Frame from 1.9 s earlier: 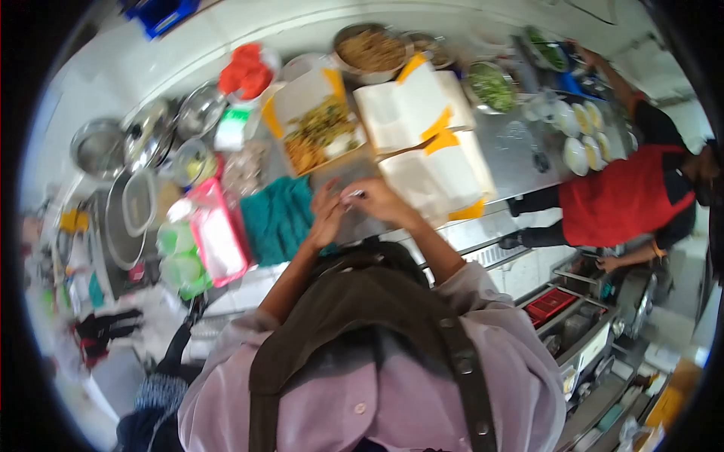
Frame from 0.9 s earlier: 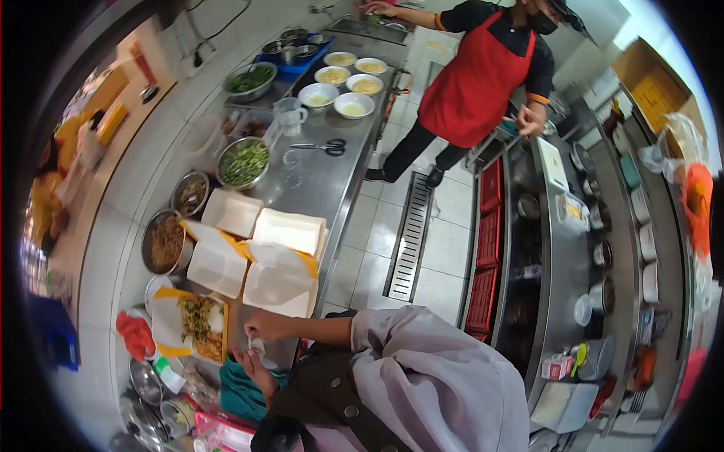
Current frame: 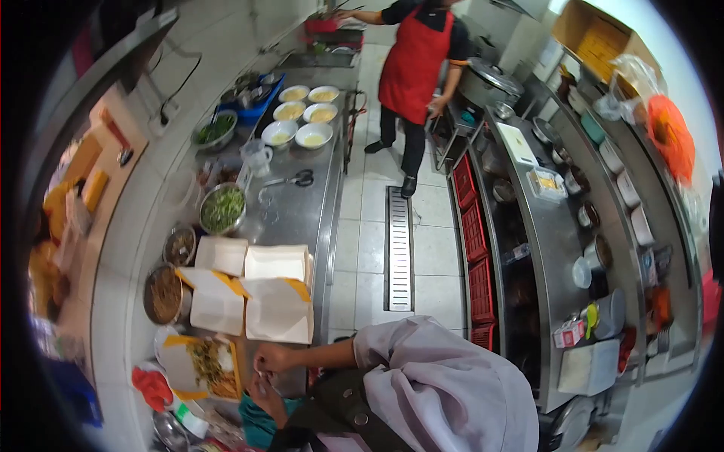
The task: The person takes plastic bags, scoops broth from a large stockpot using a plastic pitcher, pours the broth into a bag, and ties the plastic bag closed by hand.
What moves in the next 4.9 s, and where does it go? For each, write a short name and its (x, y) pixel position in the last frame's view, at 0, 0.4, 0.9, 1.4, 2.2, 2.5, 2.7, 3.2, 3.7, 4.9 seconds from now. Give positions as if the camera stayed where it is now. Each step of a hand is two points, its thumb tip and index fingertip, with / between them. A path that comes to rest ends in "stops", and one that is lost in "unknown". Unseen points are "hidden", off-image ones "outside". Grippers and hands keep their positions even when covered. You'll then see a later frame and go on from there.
small filled clear plastic bag: (265, 375) (261, 381) (259, 385) (256, 384) (248, 379) (251, 385) (250, 380) (259, 378) (256, 377) (265, 389)
left hand: (262, 377)/(258, 374) (258, 385)/(260, 381) (252, 389)/(246, 381) (264, 393)/(247, 381) (249, 385)/(252, 384) (253, 381)/(247, 377) (247, 384)/(248, 382) (257, 384)/(242, 377) (257, 386)/(250, 376) (246, 385)/(246, 383)
right hand: (260, 369)/(261, 373) (256, 370)/(256, 372) (245, 380)/(247, 379) (246, 380)/(249, 379) (243, 375)/(243, 373) (245, 374)/(241, 376) (243, 370)/(243, 372) (244, 373)/(243, 371) (251, 374)/(251, 371) (250, 381)/(244, 379)

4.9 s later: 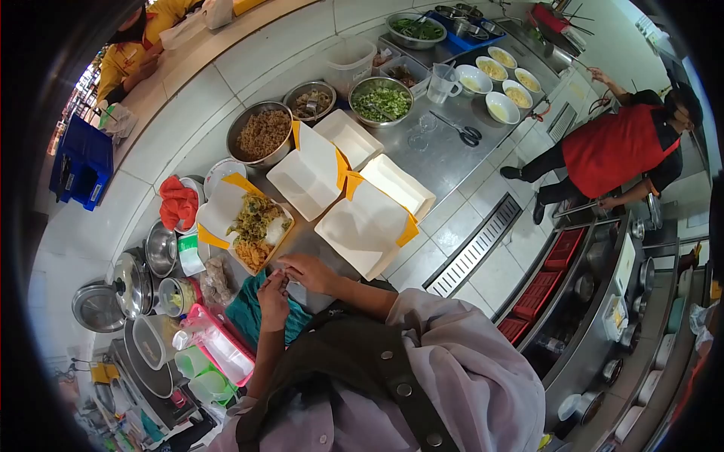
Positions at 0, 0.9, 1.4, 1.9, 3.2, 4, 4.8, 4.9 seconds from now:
small filled clear plastic bag: (294, 289) (287, 275) (292, 277) (302, 270) (312, 265) (282, 281) (300, 271) (313, 266)
left hand: (278, 272)/(279, 270) (284, 275)/(282, 274) (279, 273)/(275, 274) (281, 273)/(279, 269) (292, 273)/(287, 264) (258, 287)/(248, 275) (259, 451)/(273, 442) (227, 437)/(239, 431)
right hand: (287, 274)/(282, 267) (287, 268)/(286, 263) (283, 267)/(280, 262) (285, 267)/(284, 263) (286, 272)/(289, 274) (346, 305)/(342, 304) (283, 272)/(284, 270) (293, 262)/(297, 261)

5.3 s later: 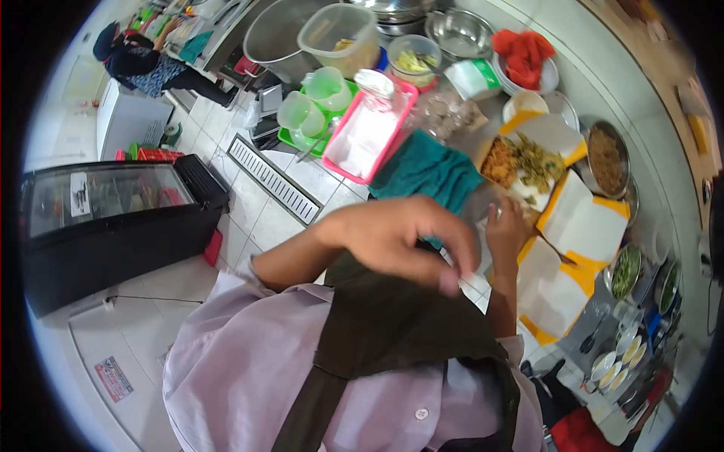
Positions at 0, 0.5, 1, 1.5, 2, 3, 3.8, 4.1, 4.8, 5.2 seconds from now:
small filled clear plastic bag: (486, 221) (508, 224) stops
clear plastic bag: hidden hidden hidden hidden hidden hidden hidden (381, 76) (392, 64) (383, 65)
left hand: (453, 290)/(461, 280) (342, 124)/(346, 109) (357, 100)/(366, 88) (362, 97)/(367, 86) (365, 97)/(369, 86) (377, 84)/(375, 59) (377, 83)/(376, 65) (377, 78)/(382, 68) (381, 64)/(382, 55) (372, 48)/(376, 46)
right hand: (494, 205)/(501, 195) (369, 125)/(368, 109) (393, 75)/(389, 73) (390, 75)/(393, 76) (387, 85)/(388, 83) (386, 81)/(389, 72) (387, 80)/(389, 76) (392, 78)/(391, 75) (399, 60)/(403, 54) (392, 72)/(397, 69)

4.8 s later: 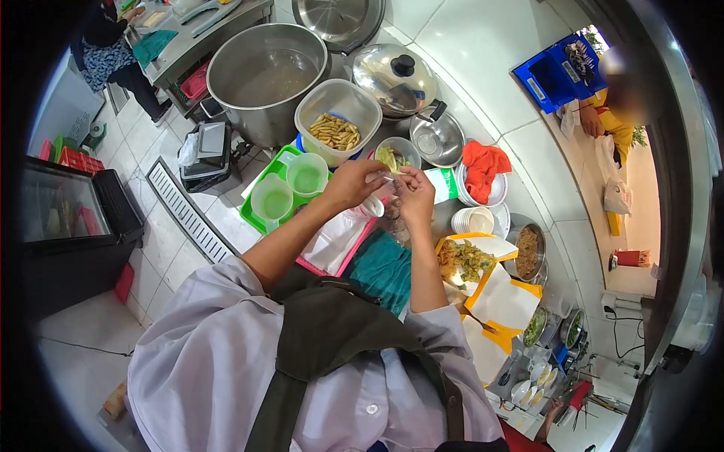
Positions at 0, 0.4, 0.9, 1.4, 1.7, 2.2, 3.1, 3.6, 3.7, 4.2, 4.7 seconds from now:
clear plastic bag: (390, 181) (385, 182) (399, 172) (411, 246) (403, 267) (462, 290) (450, 256) (435, 253) (426, 259) (399, 263) (339, 268)
left hand: (384, 183)/(385, 169) (387, 170)/(388, 165) (380, 146)/(374, 141) (407, 228)/(407, 207) (396, 257)/(394, 253) (440, 294)/(459, 257) (410, 255)/(410, 250) (423, 258)/(419, 258) (425, 264)/(420, 263) (404, 269)/(396, 274) (336, 277)/(331, 266)
right hand: (396, 176)/(400, 169) (385, 186)/(390, 183) (410, 198)/(415, 163) (429, 236)/(429, 239) (424, 266)/(427, 272) (469, 289)/(464, 288) (474, 272)/(475, 273) (430, 267)/(428, 272) (424, 265)/(428, 267) (396, 267)/(411, 265) (340, 269)/(350, 263)

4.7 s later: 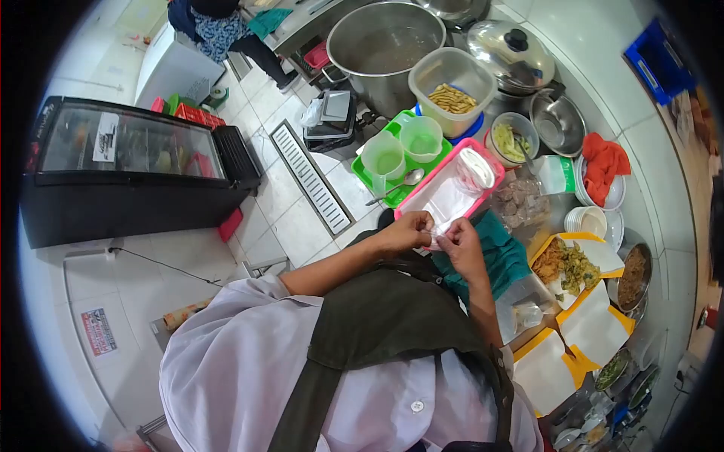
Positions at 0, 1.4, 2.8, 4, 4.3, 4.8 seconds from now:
clear plastic bag: (437, 235) (325, 145) (310, 118) (330, 119) (329, 135) (325, 143)
translucent plastic pitcher: (384, 158) (385, 157) (382, 56) (373, 138) (378, 157) (377, 156)
left hand: (431, 243)/(428, 231) (327, 148)/(322, 137) (310, 117)/(312, 117) (328, 117)/(337, 116) (326, 133)/(337, 131) (330, 138)/(336, 139)
right hand: (438, 237)/(449, 233) (380, 174)/(399, 171) (379, 49)/(382, 52) (360, 156)/(363, 158) (359, 187)/(367, 186) (119, 234)/(122, 213)

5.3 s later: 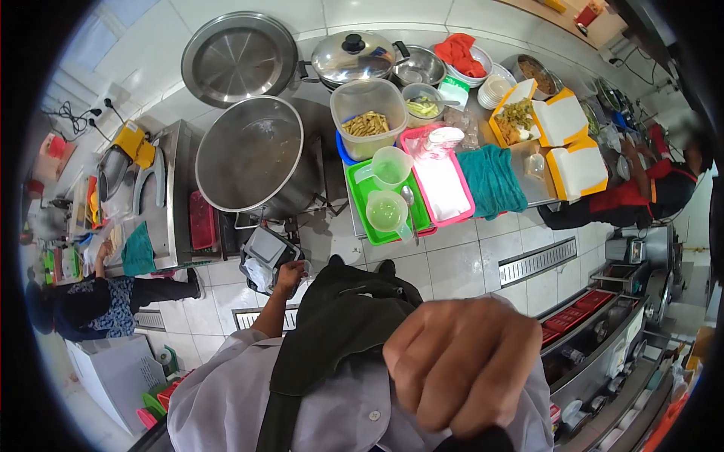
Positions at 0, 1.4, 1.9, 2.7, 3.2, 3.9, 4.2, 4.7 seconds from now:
clear plastic bag: (302, 270) (346, 245) (353, 232) (360, 211) (389, 211) stops
translucent plastic pitcher: (387, 211) (387, 211) (387, 211) (398, 210) (419, 215) stops
left hand: (302, 268)/(304, 264) (346, 240)/(351, 242) (348, 234)/(345, 223) (356, 202)/(355, 200) (390, 203)/(388, 202) stops
right hand: (495, 436)/(457, 426) (368, 259)/(363, 252) (369, 261)/(357, 247) (425, 221)/(424, 228) (442, 216)/(443, 217) (436, 212)/(440, 214) stops

